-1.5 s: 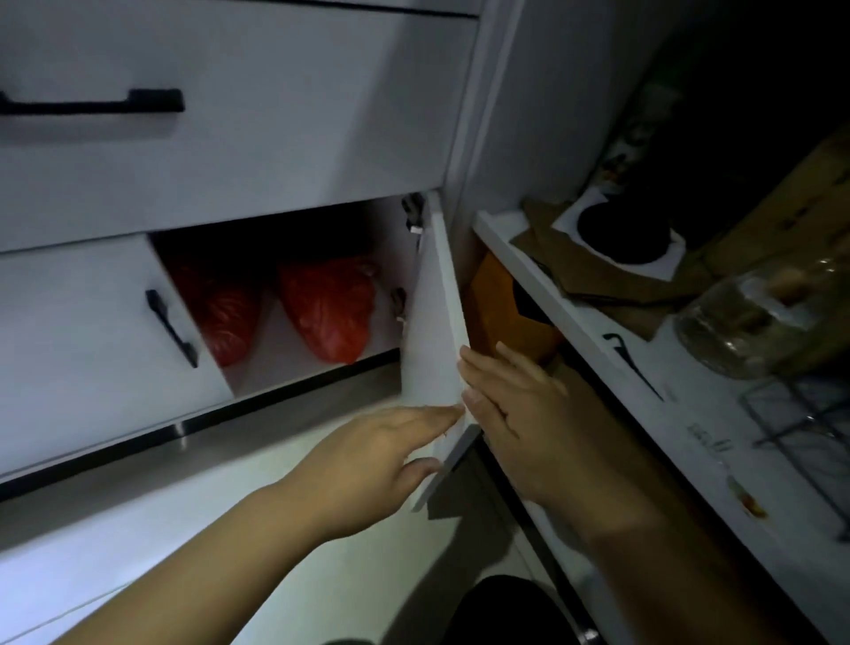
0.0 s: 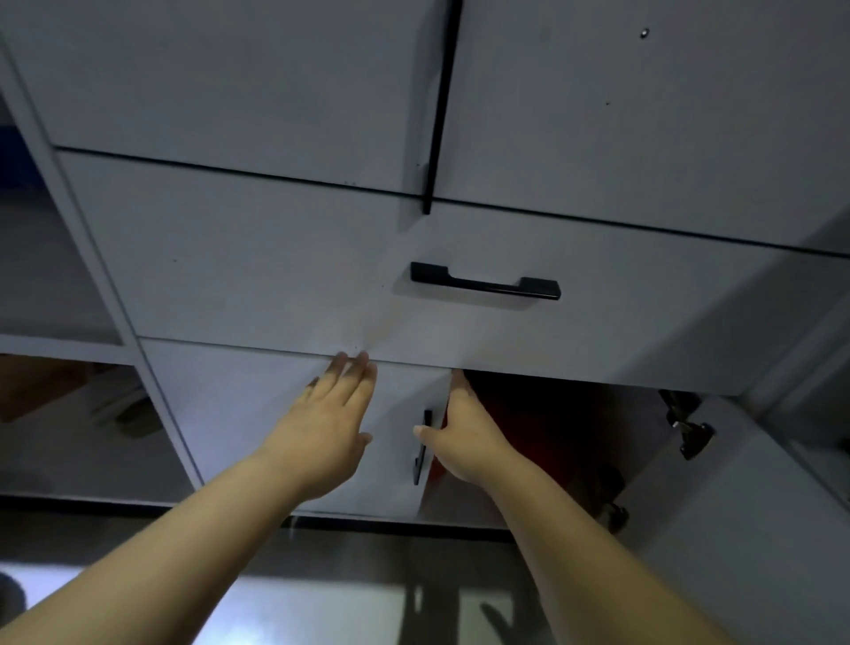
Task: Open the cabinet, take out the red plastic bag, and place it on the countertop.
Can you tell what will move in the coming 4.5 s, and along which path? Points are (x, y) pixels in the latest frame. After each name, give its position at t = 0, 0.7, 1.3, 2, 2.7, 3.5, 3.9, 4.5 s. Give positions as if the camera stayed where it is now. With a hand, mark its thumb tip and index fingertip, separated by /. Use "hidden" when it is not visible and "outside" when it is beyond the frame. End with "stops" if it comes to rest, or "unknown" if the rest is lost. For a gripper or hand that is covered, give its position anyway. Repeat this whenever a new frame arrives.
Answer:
white cabinet door, left-hinged: (286, 426) (256, 491) (96, 549) (99, 507) stops
crumpled red plastic bag: hidden (348, 430) (348, 430) (348, 430) (348, 430) (342, 444) (351, 470) (339, 497)
red plastic bag with ribbed contents: (426, 422) (426, 422) (426, 422) (426, 422) (426, 422) (425, 433) (428, 467) (427, 499)
left hand: (376, 420)/(371, 349) (281, 621)/(289, 611) outside outside (344, 483)/(339, 462) (366, 476)/(373, 462) (396, 459)/(374, 429) (369, 497)/(381, 461)
right hand: (411, 425)/(431, 370) (326, 632)/(315, 593) outside (119, 631)/(120, 580) (434, 484)/(438, 466) (421, 459)/(417, 453) (414, 458)/(431, 417) (428, 488)/(423, 458)

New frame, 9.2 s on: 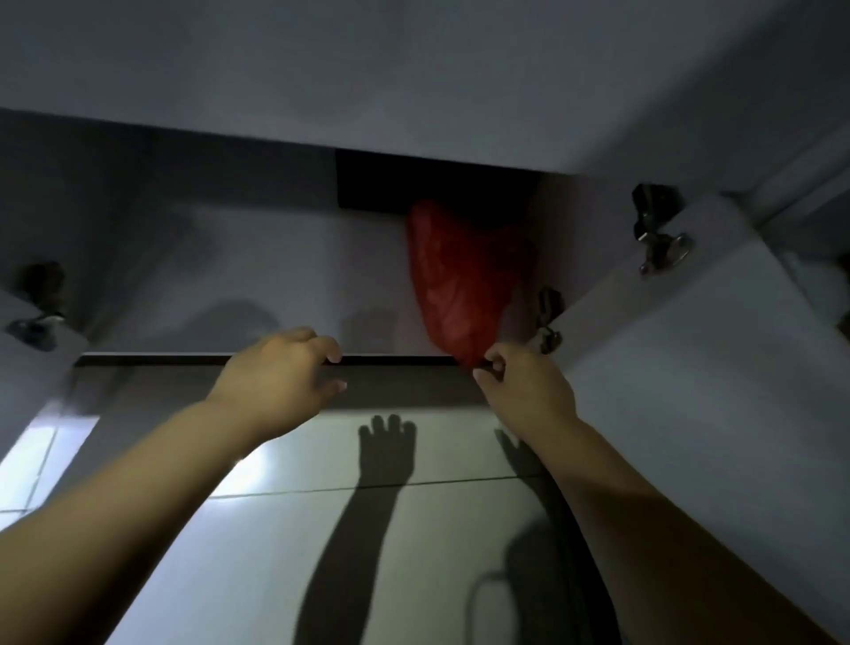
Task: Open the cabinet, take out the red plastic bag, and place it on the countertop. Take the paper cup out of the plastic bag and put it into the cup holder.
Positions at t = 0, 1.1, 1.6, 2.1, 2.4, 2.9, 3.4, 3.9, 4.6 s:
long red plastic bag of paper cups: (462, 279) (440, 328) (476, 433) hidden hidden hidden hidden hidden hidden
left hand: (348, 375)/(341, 352) (366, 335)/(366, 316) (336, 340)/(331, 311) unknown
right hand: (473, 371)/(480, 358) (435, 304)/(442, 271) (508, 362)/(452, 314) unknown

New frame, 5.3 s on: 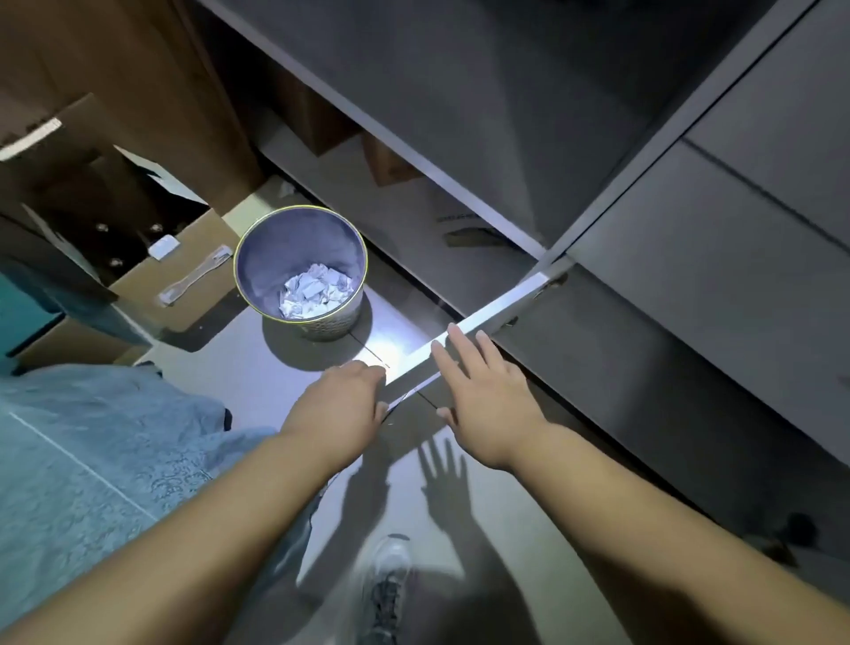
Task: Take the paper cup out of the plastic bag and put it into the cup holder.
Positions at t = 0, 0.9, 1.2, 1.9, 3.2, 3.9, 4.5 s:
white cabinet door, left-hinged: (458, 339) (574, 386) (618, 395) (714, 410) stops
left hand: (384, 396)/(380, 379) (607, 523)/(625, 479) (700, 529)/(701, 493) outside outside/(820, 585) outside unknown
right hand: (442, 399)/(435, 338) (669, 501)/(640, 424) (753, 517)/(734, 475) outside outside outside unknown

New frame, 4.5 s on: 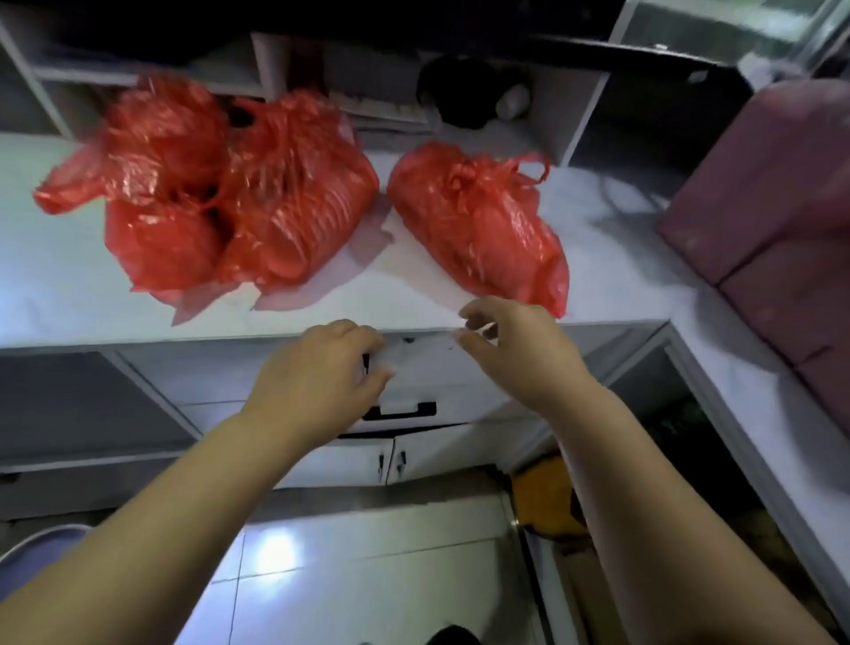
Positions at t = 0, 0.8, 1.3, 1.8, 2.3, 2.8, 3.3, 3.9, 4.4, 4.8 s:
long red plastic bag of paper cups: (481, 226) (497, 217) (489, 225) (495, 214) (493, 209) (498, 194) (517, 191) (515, 196) (509, 179) (518, 180)
left hand: (394, 361)/(384, 333) (467, 176)/(458, 151) (479, 185)/(488, 154) (482, 171)/(483, 158) (467, 180)/(476, 172) (511, 158)/(501, 146) (465, 130)/(468, 123) (506, 134)/(494, 127) (423, 95)/(414, 70) (514, 129)/(495, 141)
right hand: (452, 327)/(456, 309) (518, 171)/(520, 159) (500, 171)/(491, 167) (559, 135)/(555, 136) (587, 102)/(582, 107) (538, 153)/(543, 142) (586, 162)/(574, 148) (531, 150)/(517, 140) (620, 110)/(622, 111) (518, 147)/(501, 111)

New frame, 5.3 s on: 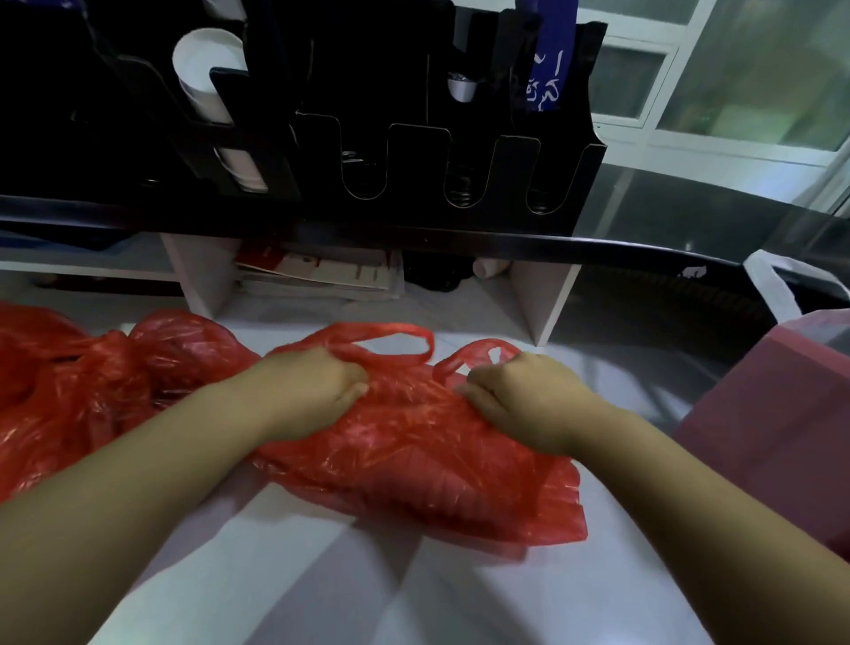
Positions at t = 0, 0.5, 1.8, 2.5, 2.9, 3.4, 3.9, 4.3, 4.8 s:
long red plastic bag of paper cups: (425, 446) (428, 444) (402, 425) (394, 403) (390, 406) (406, 397) (388, 396) stops
stack of brown ribbed paper cups: hidden (413, 404) (413, 404) (385, 379) (395, 385) (426, 311) (385, 251) (299, 242) (132, 209)
left hand: (374, 384)/(379, 380) (344, 458)/(362, 424) (324, 435)/(354, 366) (339, 369)/(373, 329) (358, 388)/(367, 333) (359, 379)/(364, 318) (328, 271)/(332, 262) (297, 298)/(265, 195) (127, 297)/(0, 99)
right hand: (452, 380)/(467, 396) (468, 454)/(459, 355) (418, 375)/(423, 361) (402, 376)/(385, 333) (399, 381)/(379, 330) (425, 340)/(427, 283) (383, 289)/(408, 200) (274, 251)/(301, 217) (85, 245)/(122, 198)

